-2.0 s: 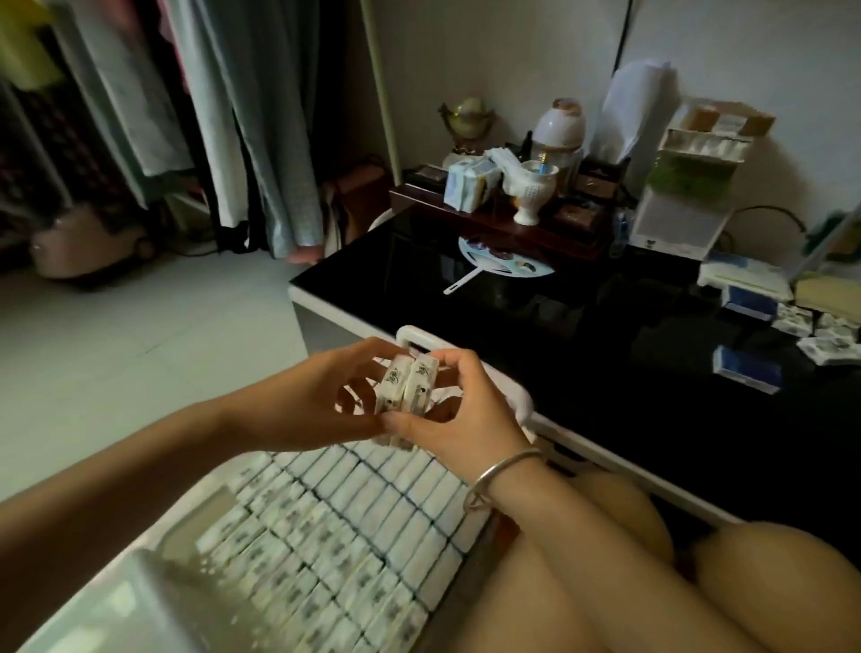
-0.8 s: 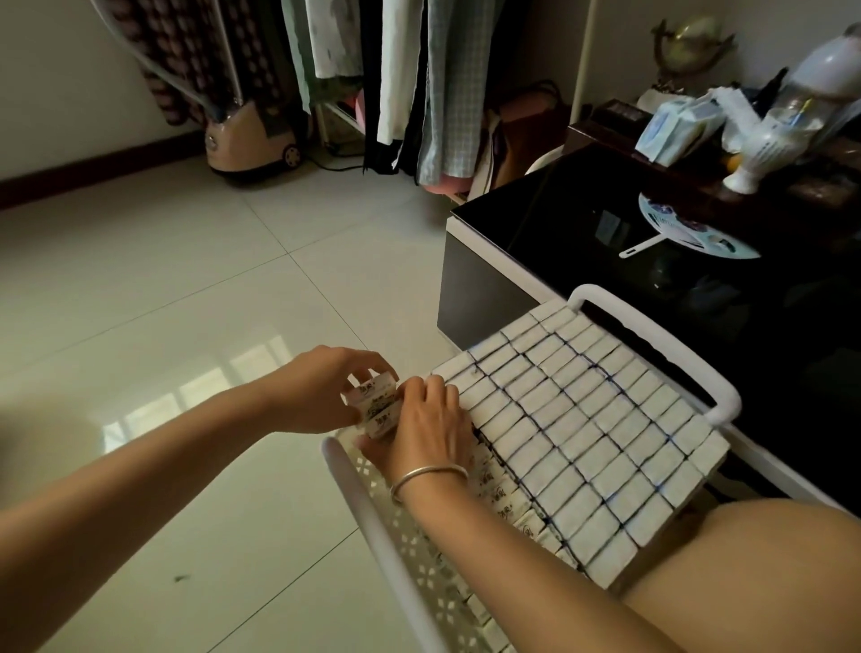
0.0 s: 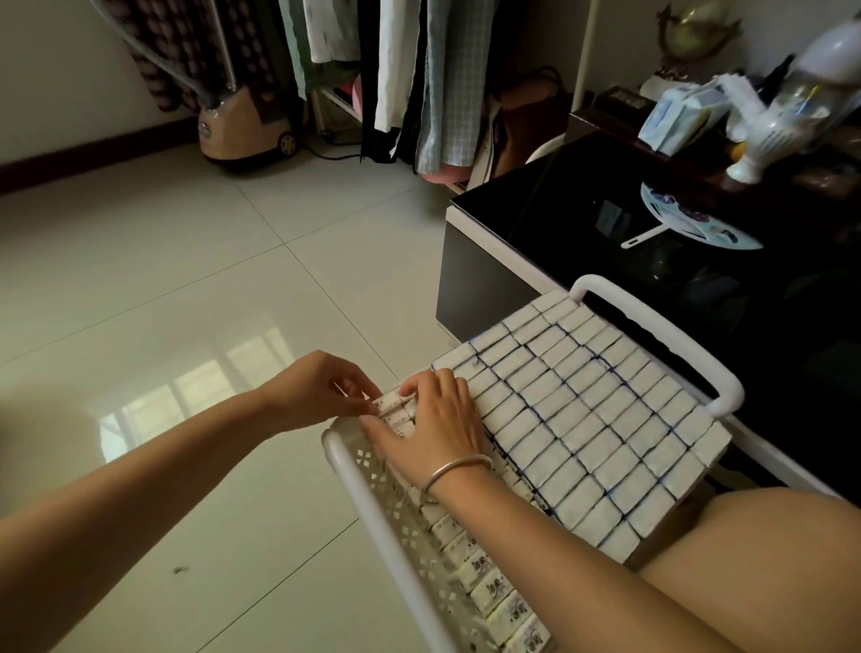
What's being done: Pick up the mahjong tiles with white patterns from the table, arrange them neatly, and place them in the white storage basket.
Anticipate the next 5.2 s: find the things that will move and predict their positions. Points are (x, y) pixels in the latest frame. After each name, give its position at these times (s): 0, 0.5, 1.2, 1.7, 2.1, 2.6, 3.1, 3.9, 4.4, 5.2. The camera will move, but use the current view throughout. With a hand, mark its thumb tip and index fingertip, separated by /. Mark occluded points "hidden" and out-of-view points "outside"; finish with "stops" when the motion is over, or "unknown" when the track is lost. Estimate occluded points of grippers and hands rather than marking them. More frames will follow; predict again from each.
white patterned pack: outside outside outside outside outside outside outside (715, 426) (461, 551) (450, 584)
white patterned pack: hidden hidden outside outside outside outside outside (773, 440) (497, 539) (476, 583)
left hand: (376, 409)/(375, 399) (383, 399)/(361, 381) outside outside outside outside outside (720, 473)/(731, 391) (364, 456)/(369, 455) (394, 576)/(417, 577)
right hand: (359, 417)/(401, 393) (385, 410)/(404, 388) outside outside outside outside outside (700, 462)/(707, 392) (470, 574)/(459, 491) (459, 634)/(424, 542)

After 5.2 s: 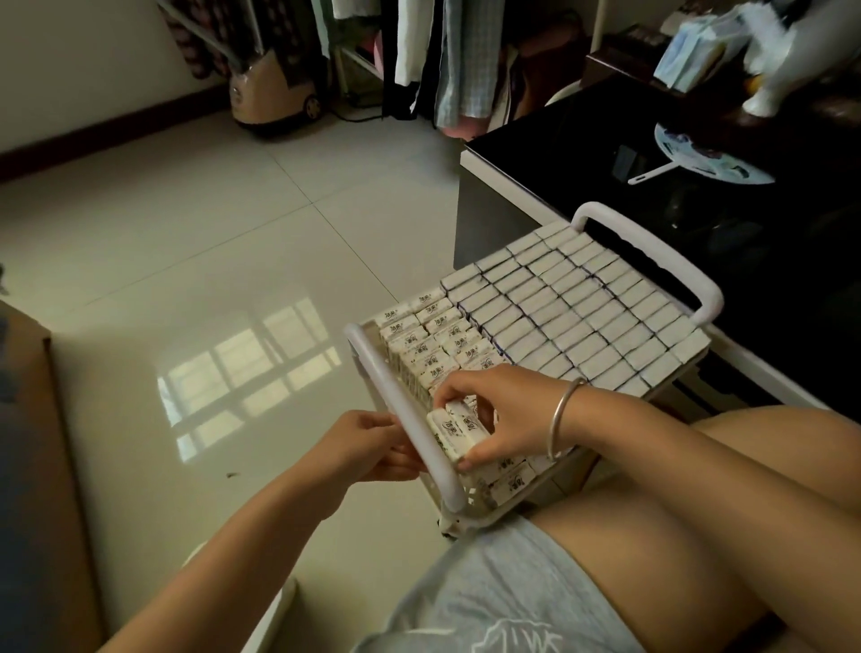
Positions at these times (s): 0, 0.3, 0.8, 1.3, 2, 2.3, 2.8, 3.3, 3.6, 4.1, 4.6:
white patterned pack: (448, 432) (451, 439) (457, 446) (447, 452) stops
blue pack: outside outside outside outside outside outside outside outside outside outside (618, 243)
blue pack: outside outside outside outside outside outside outside outside outside outside (721, 252)
left hand: (405, 437)/(425, 442) (408, 441)/(426, 440) (411, 434)/(421, 435) (391, 424)/(385, 431) outside outside outside outside outside outside (608, 191)/(649, 231)
right hand: (454, 466)/(428, 404) (456, 467)/(429, 413) (443, 440)/(426, 414) (455, 430)/(431, 405) outside outside outside outside outside outside (748, 227)/(695, 226)

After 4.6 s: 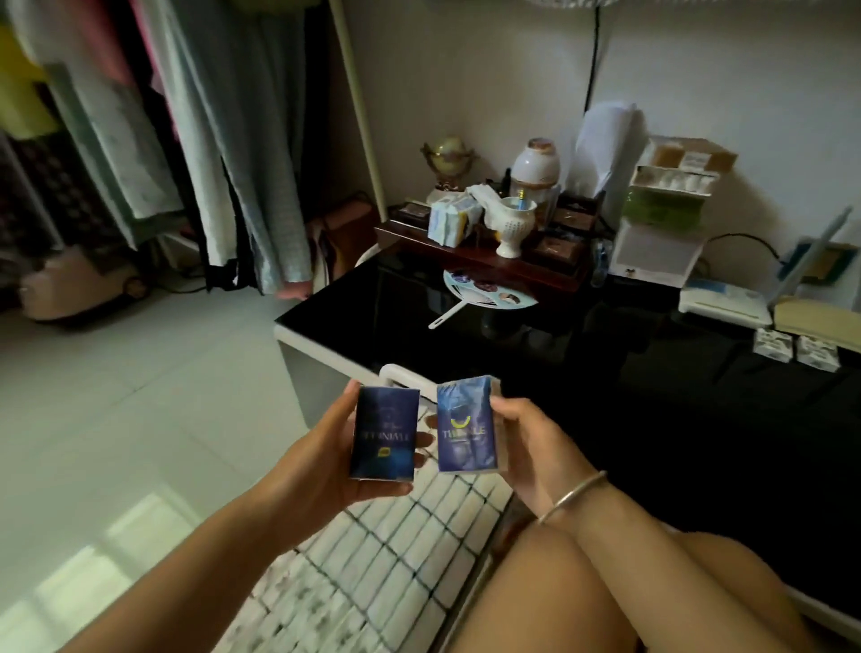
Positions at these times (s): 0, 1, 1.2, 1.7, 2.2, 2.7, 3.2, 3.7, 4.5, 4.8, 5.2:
blue pack: (385, 434) (232, 522) (213, 527) (197, 560) (198, 540) outside outside outside outside hidden hidden
blue pack: (470, 424) (339, 481) (326, 491) (228, 561) (224, 581) (237, 623) (227, 634) outside outside outside hidden
left hand: (360, 389)/(414, 411) (269, 551)/(253, 462) (253, 556)/(210, 452) (209, 578)/(232, 488) (220, 582)/(225, 508) outside/(274, 498) (77, 586)/(81, 587) outside outside outside (188, 593)/(214, 612)
right hand: (480, 400)/(445, 402) (328, 461)/(320, 451) (317, 474)/(312, 460) (223, 549)/(235, 514) (221, 565)/(232, 501) outside/(193, 588) outside/(202, 592) outside/(155, 644) outside outside (275, 593)/(257, 579)

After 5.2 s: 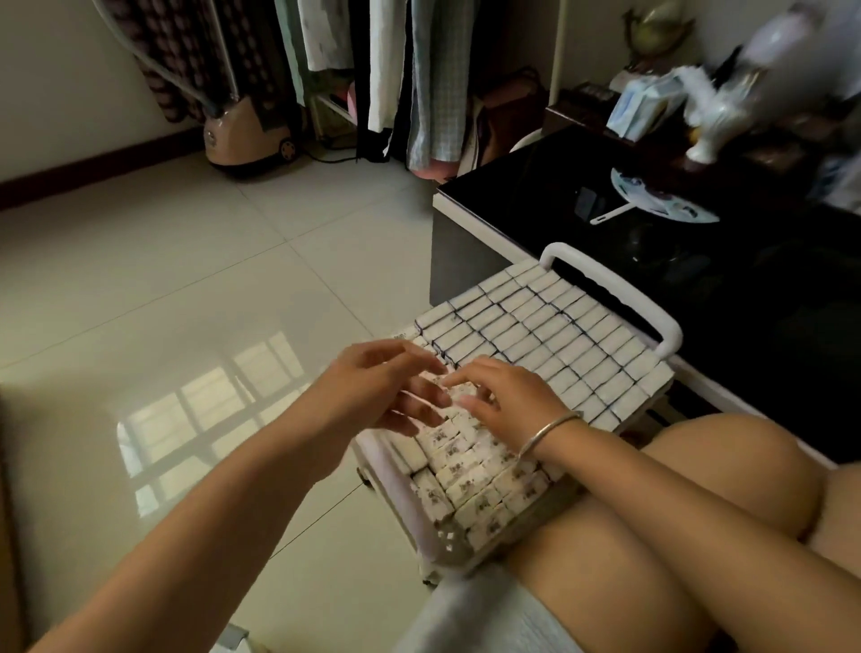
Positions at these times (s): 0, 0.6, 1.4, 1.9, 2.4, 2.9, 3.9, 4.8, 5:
white patterned pack: hidden outside outside outside outside (681, 300) (372, 353) (351, 368) (353, 376)
white patterned pack: hidden outside outside outside outside (820, 253) (393, 333) (364, 352) (363, 361)
left hand: (424, 357)/(442, 376) outside outside outside outside (672, 270)/(645, 325) (311, 327)/(320, 330) (323, 375)/(338, 392) (330, 370)/(342, 393)
right hand: (454, 394)/(438, 380) outside outside outside outside (665, 321)/(713, 249) (378, 385)/(389, 353) (365, 403)/(358, 371) (362, 411)/(355, 378)

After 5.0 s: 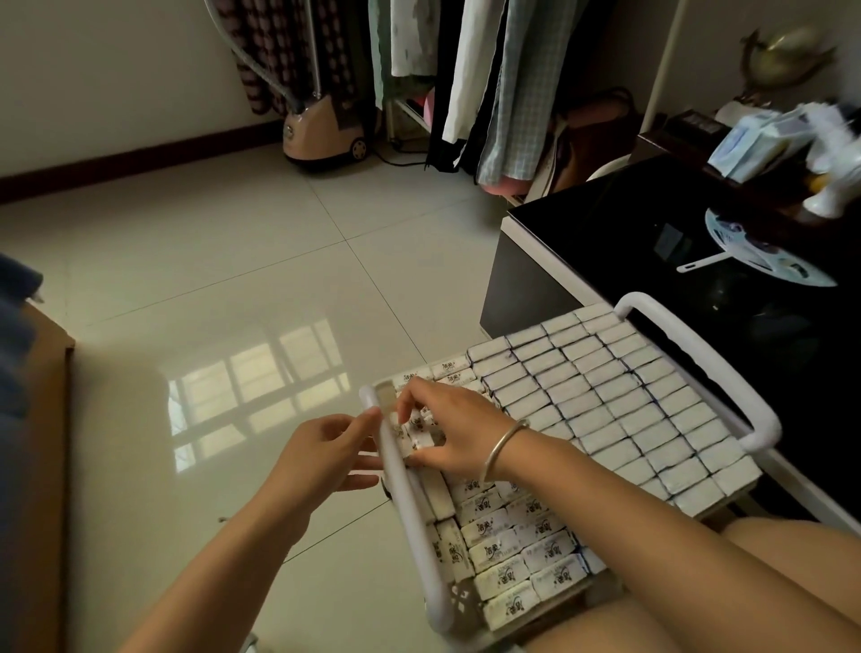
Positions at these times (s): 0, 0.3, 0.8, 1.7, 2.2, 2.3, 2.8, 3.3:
white storage basket cart: (558, 455) (558, 455) (555, 457) (485, 371) (472, 357) (466, 353) (489, 343) (502, 336)
left hand: (377, 405)/(386, 429) (387, 407)/(385, 430) (412, 436)/(385, 435) (377, 264)/(382, 258) (443, 262)/(442, 210) (460, 288)/(451, 242) (471, 330)/(399, 308) (489, 321)/(424, 301)
right hand: (403, 453)/(401, 417) (402, 445)/(393, 421) (411, 435)/(400, 420) (582, 377)/(573, 354) (587, 348)/(575, 372) (570, 346)/(568, 378) (574, 359)/(571, 395) (597, 353)/(591, 384)

